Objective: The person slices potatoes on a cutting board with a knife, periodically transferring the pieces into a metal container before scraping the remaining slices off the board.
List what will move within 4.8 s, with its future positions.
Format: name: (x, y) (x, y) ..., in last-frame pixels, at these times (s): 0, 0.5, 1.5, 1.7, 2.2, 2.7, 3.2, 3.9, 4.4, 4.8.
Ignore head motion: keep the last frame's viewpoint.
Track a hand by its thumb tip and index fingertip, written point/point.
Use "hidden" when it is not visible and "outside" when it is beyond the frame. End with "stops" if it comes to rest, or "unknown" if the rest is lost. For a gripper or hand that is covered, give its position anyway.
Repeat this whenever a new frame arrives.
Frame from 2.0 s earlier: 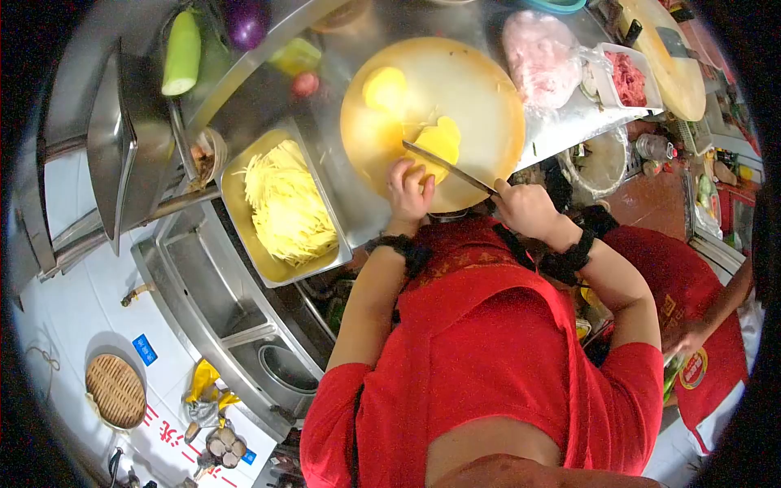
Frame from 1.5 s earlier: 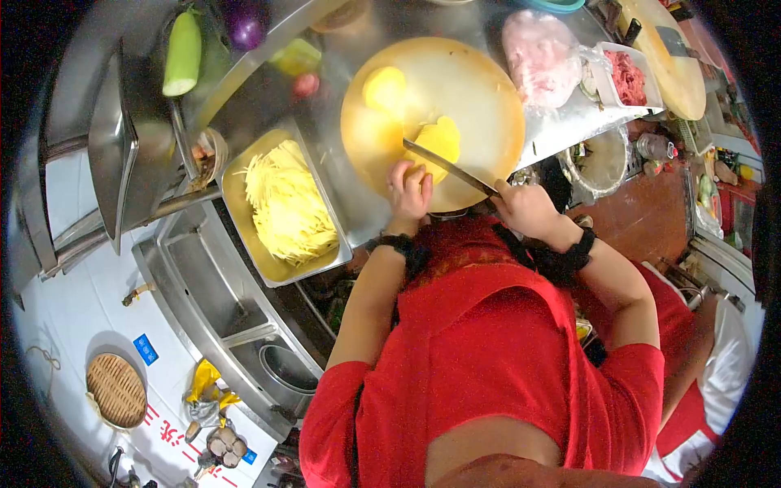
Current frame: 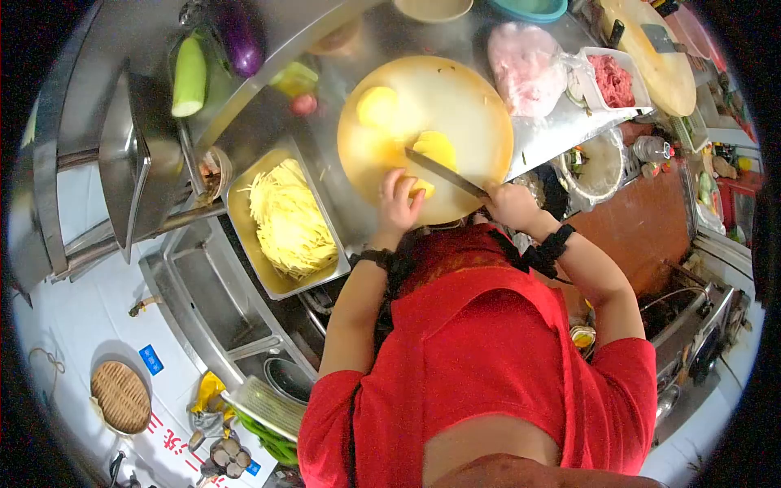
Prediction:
peeled yellow potato: (420, 187) (414, 176) (431, 181) stops
left hand: (421, 190)/(411, 178) (425, 178)/(405, 161) (430, 191)/(426, 181) stops

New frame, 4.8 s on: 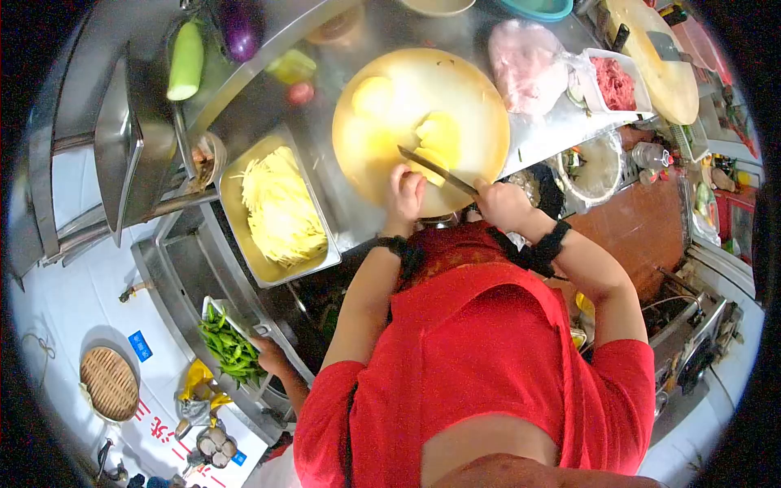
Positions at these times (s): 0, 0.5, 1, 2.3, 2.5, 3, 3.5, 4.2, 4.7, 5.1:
steel cleaver knife: (437, 170) (433, 172) (437, 175) (435, 171) (439, 176) (432, 177) (441, 181) (434, 179) (424, 176) (465, 120)
left hand: (423, 180)/(418, 173) (422, 179)/(416, 172) (421, 179)/(417, 174) (421, 180)/(416, 175) (421, 179)/(417, 175) (423, 180)/(418, 177) (420, 181)/(416, 176) (421, 180)/(416, 175) (423, 180)/(417, 176) (441, 174)/(423, 151)
right hand: (477, 200)/(485, 194) (476, 200)/(480, 193) (483, 206)/(489, 197) (477, 202)/(484, 195) (485, 210)/(493, 200) (474, 204)/(480, 199) (487, 215)/(493, 202) (480, 210)/(488, 204) (467, 202)/(472, 198) (504, 157)/(510, 152)

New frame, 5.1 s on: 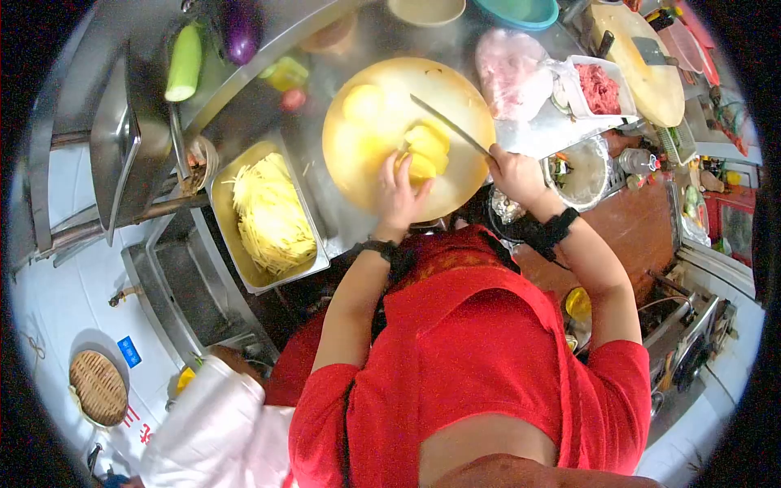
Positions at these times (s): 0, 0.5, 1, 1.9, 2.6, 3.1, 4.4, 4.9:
steel cleaver knife: (451, 126) (448, 134) (449, 138) (455, 141) (448, 146) (466, 132) (448, 141) (445, 141)
left hand: (429, 179)/(411, 157) (438, 165)/(410, 136) (422, 152)/(393, 134) (429, 164)/(430, 152) (428, 165)/(436, 150) (444, 168)/(427, 140) (426, 167)/(430, 155) (425, 169)/(431, 156)
right hand: (490, 161)/(496, 157) (495, 161)/(496, 154) (492, 175)/(490, 152) (497, 181)/(494, 162) (486, 190)/(483, 176) (498, 183)/(500, 172) (489, 183)/(491, 175) (485, 181)/(486, 174)

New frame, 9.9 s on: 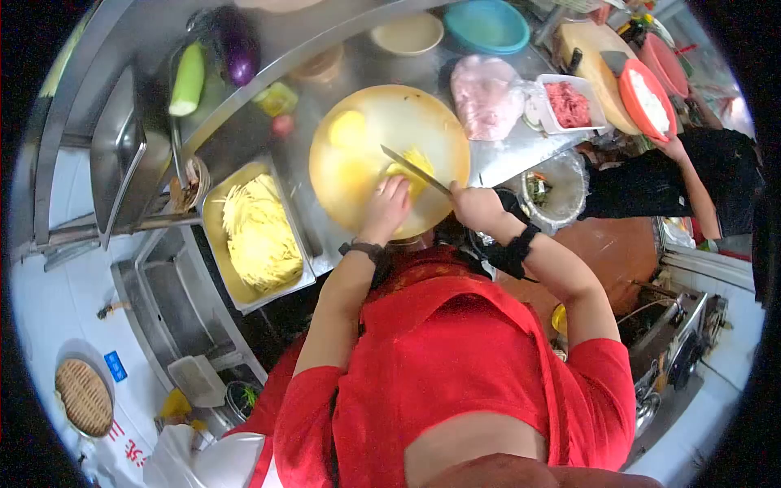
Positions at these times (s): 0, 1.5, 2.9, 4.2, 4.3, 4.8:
steel cleaver knife: (416, 170) (412, 173) (412, 177) (408, 181) stops
peeled yellow potato: (406, 179) (401, 182) (399, 188) (397, 189) (396, 189) (392, 197)
left hand: (406, 194)/(407, 182) (403, 197)/(405, 185) (402, 203)/(402, 190) (403, 204)/(397, 192) stops

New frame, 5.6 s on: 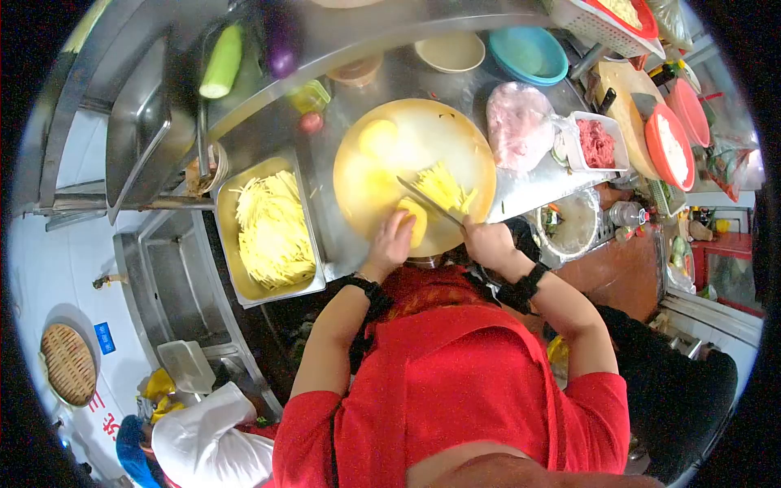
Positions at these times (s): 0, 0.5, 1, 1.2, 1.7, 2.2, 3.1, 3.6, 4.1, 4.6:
steel cleaver knife: (431, 201) (425, 207) (426, 201) (427, 202) (423, 202) (428, 200) (424, 203) (426, 201) (420, 202) (450, 170)
left hand: (409, 234)/(412, 218) (405, 239)/(412, 222) (402, 236)/(414, 218) (402, 235)/(414, 218) (404, 234)/(416, 217) (405, 231)/(417, 215) (406, 230)/(416, 213) (406, 229)/(411, 215) (408, 226)/(414, 214) (427, 244)/(424, 239)
right hand: (469, 233)/(472, 227) (463, 236)/(466, 229) (467, 234)/(469, 225) (464, 230)/(468, 222) (465, 235)/(467, 227) (459, 229)/(469, 224) (460, 232)/(464, 222) (463, 231)/(464, 216) (458, 234)/(460, 222) (477, 209)/(487, 202)

